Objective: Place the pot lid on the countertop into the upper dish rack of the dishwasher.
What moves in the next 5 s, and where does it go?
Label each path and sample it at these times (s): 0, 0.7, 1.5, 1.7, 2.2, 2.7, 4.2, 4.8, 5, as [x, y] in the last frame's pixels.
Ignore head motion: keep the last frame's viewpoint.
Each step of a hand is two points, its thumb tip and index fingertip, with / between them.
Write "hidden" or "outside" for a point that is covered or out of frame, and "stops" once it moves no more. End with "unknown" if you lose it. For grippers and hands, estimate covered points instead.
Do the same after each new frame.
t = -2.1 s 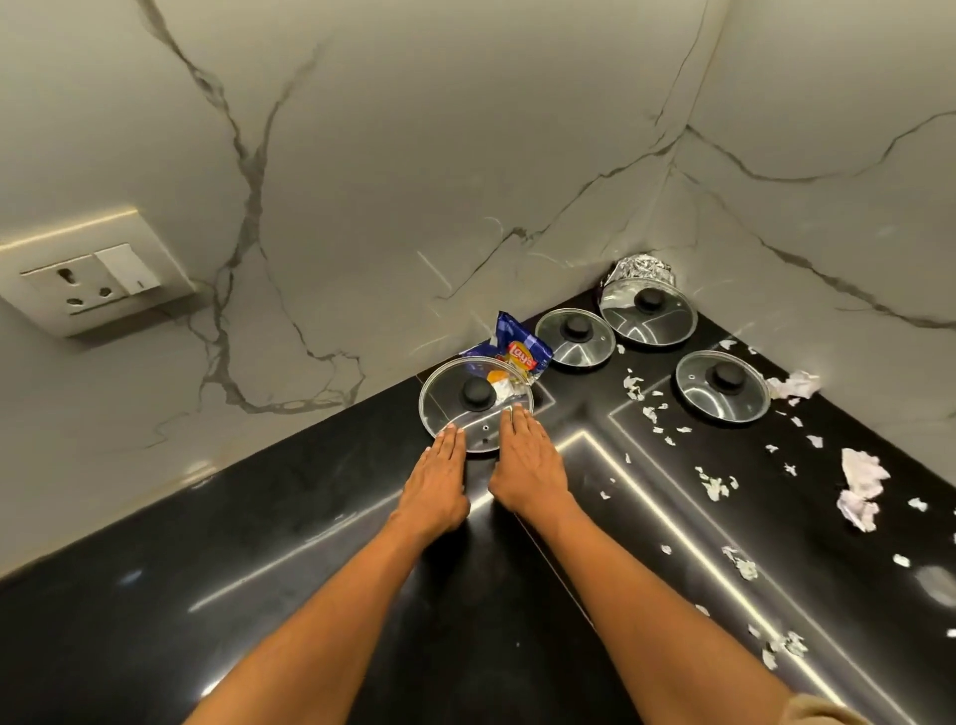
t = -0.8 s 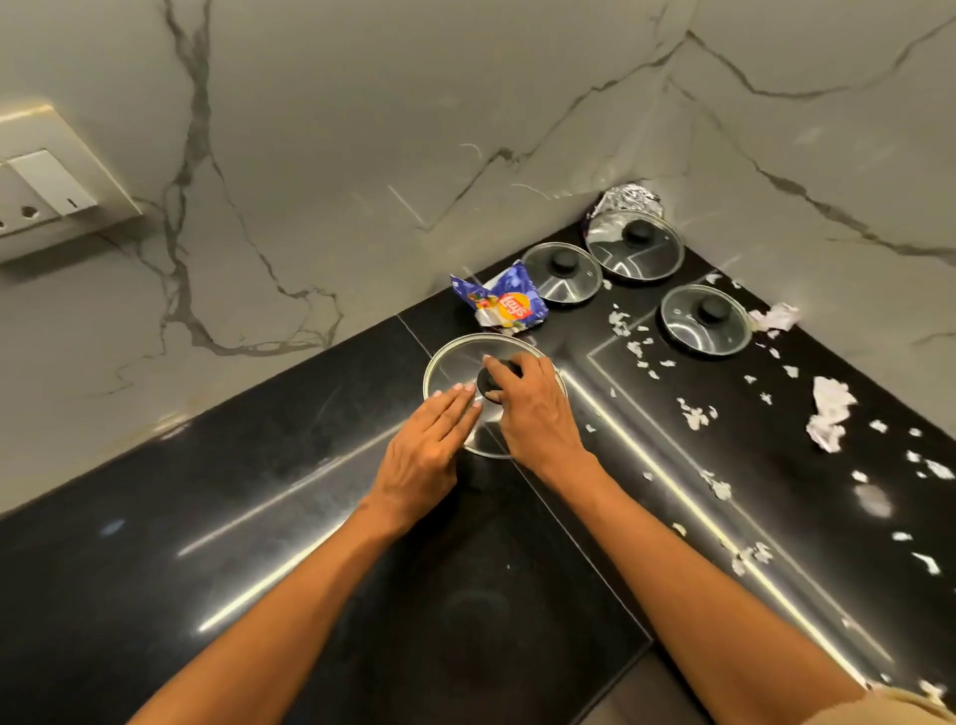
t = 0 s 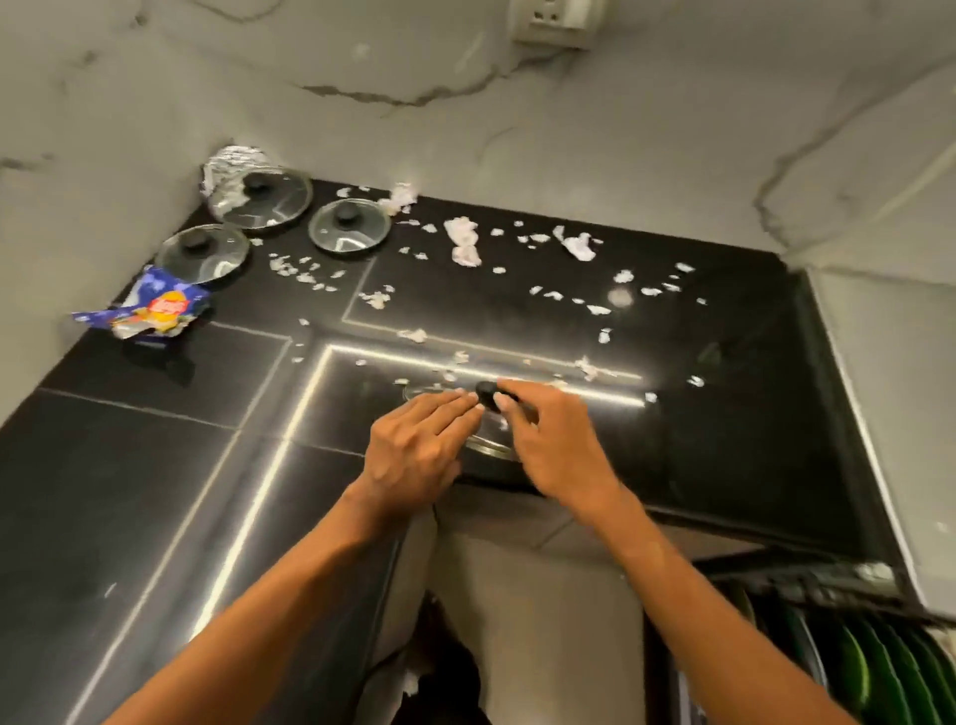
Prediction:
large glass pot lid with black knob: [481, 420] outside outside outside outside outside outside outside outside
left hand: [447, 428]/[479, 410] outside outside outside outside outside outside outside outside
right hand: [500, 398]/[493, 385] outside outside outside outside outside outside outside outside

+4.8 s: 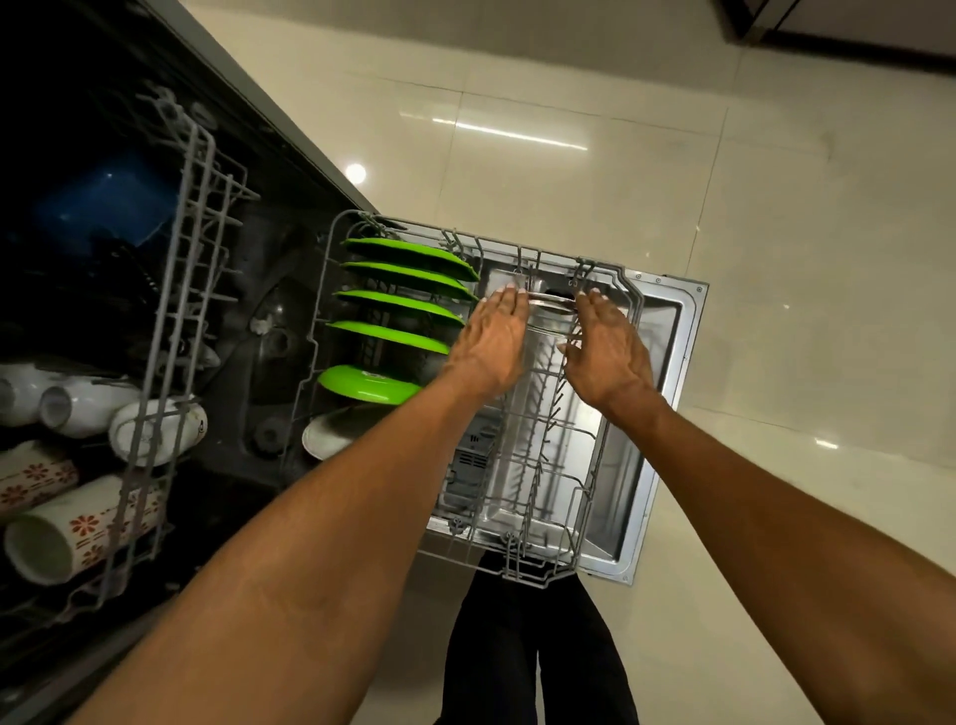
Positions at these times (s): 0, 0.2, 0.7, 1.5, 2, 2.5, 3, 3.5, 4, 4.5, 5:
left hand: [507, 354]/[517, 282] [493, 369]/[489, 274] [335, 552]/[230, 469] unknown
right hand: [568, 346]/[586, 288] [544, 360]/[558, 293] [328, 571]/[312, 440] unknown

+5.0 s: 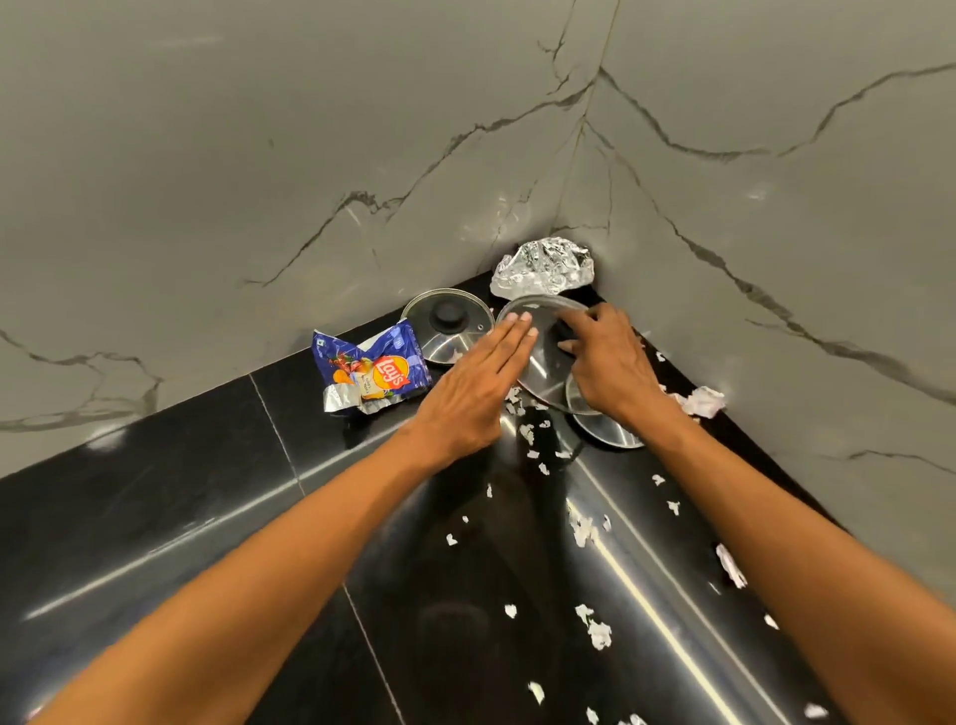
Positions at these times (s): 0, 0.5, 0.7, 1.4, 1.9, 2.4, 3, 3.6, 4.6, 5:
large glass pot lid with black knob: [553, 350] [603, 537] [628, 642] outside outside hidden hidden hidden outside outside
left hand: [491, 393]/[526, 326] [566, 532]/[599, 517] [610, 649]/[645, 639] outside outside unknown
right hand: [570, 342]/[558, 312] [628, 527]/[615, 480] [682, 680]/[689, 608] outside outside unknown

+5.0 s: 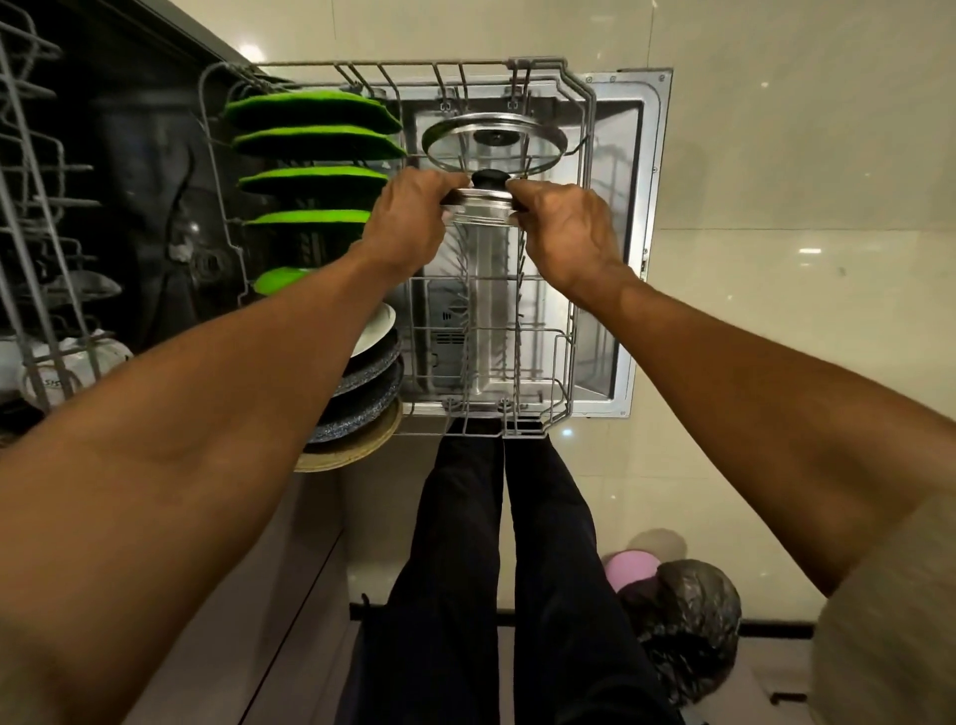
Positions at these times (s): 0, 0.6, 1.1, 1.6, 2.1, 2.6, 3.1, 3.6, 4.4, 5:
large glass pot lid with black knob: [485, 200] [490, 209] [494, 210] [482, 190] [488, 213] [492, 219] [492, 222] [492, 222] [492, 222] hidden
left hand: [439, 207]/[468, 187] [438, 215]/[466, 179] [442, 216]/[472, 185] [440, 201]/[456, 171] [442, 221]/[466, 198] [453, 226]/[459, 214] [457, 306]/[448, 226] [317, 410]/[230, 352] outside outside
right hand: [524, 205]/[512, 196] [524, 212]/[520, 205] [527, 217]/[523, 204] [515, 185]/[512, 180] [525, 212]/[514, 213] [522, 231]/[528, 212] [485, 281]/[504, 213] [362, 428]/[345, 336] outside outside

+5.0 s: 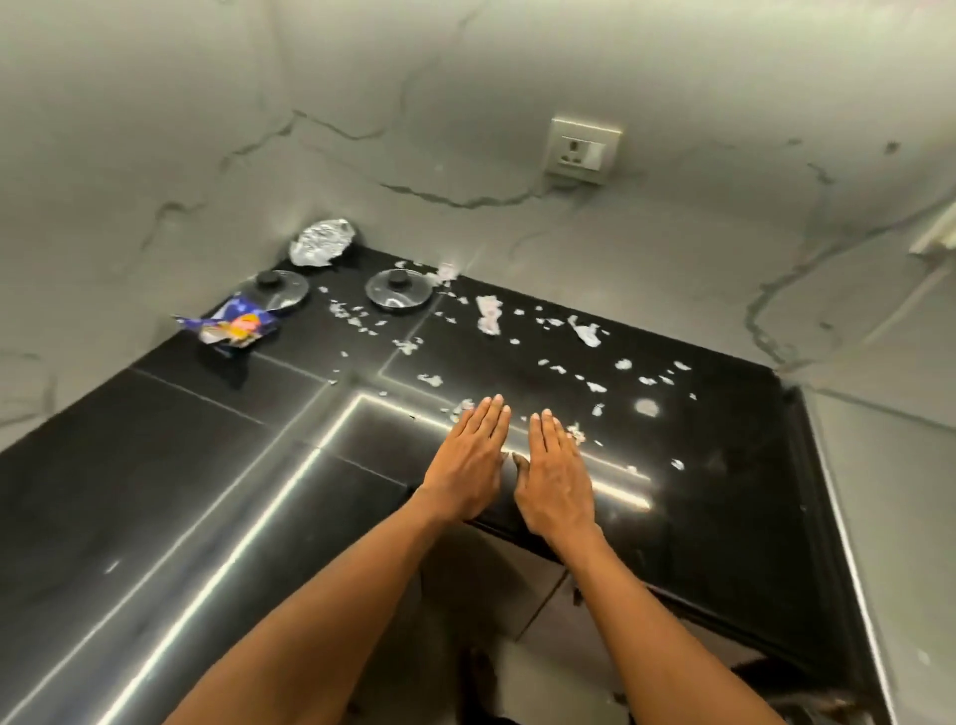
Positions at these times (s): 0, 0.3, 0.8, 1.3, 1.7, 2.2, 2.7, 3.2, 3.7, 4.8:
small glass pot lid with black knob: [273, 290] [273, 290] [273, 290] [273, 290] [273, 287] [292, 307] [302, 296] [343, 307] [456, 350] outside
left hand: [501, 452]/[503, 404] [422, 402]/[416, 363] [339, 361]/[325, 320] [298, 318]/[276, 282] [288, 324]/[272, 293] [283, 338]/[279, 311] [290, 301]/[287, 279] [322, 296]/[331, 289] [425, 336]/[443, 324] outside
right hand: [519, 452]/[539, 413] [446, 397]/[454, 363] [366, 351]/[364, 321] [313, 313]/[313, 286] [276, 291]/[260, 266] [293, 296]/[283, 283] [292, 280]/[286, 275] [349, 287]/[339, 282] [476, 369]/[462, 327] outside

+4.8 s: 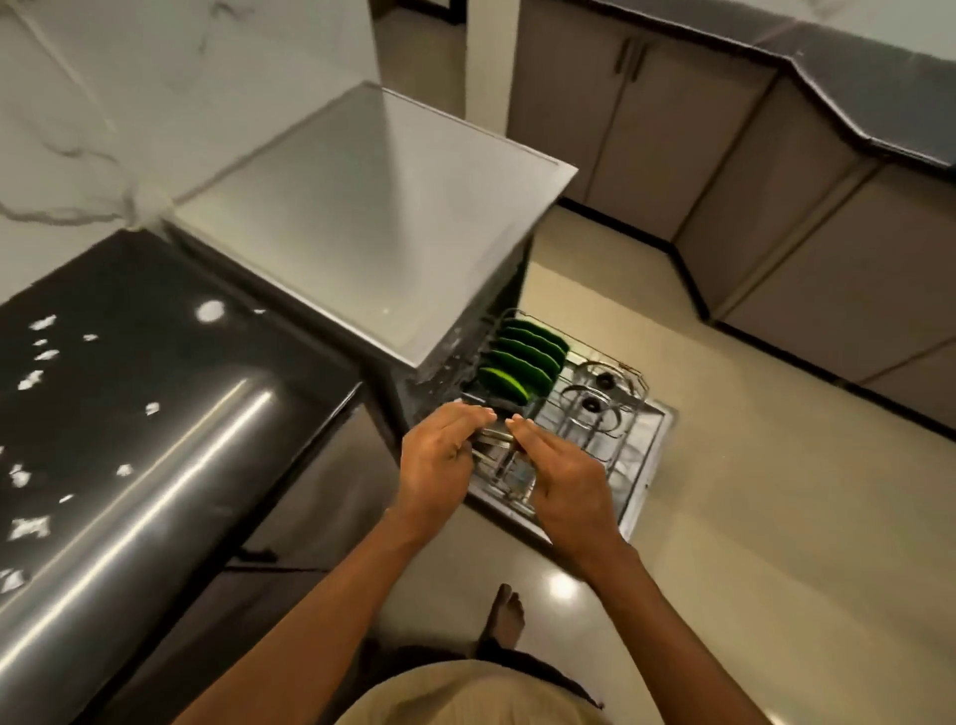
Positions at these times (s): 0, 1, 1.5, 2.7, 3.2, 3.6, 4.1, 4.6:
small glass pot lid with black knob: [497, 438] [624, 400] [599, 416] [574, 422] stops
left hand: [459, 428]/[487, 411] [596, 395]/[621, 385] [573, 413]/[595, 405] [557, 413]/[567, 410] [558, 421]/[568, 413] [562, 413]/[574, 415] [562, 414]/[570, 411] [554, 412]/[569, 407]
right hand: [538, 464]/[513, 419] [655, 426]/[641, 392] [624, 434]/[613, 414] [599, 428]/[589, 424] [597, 433]/[592, 427] [600, 433]/[595, 431] [595, 428]/[592, 424] [595, 421]/[594, 417]

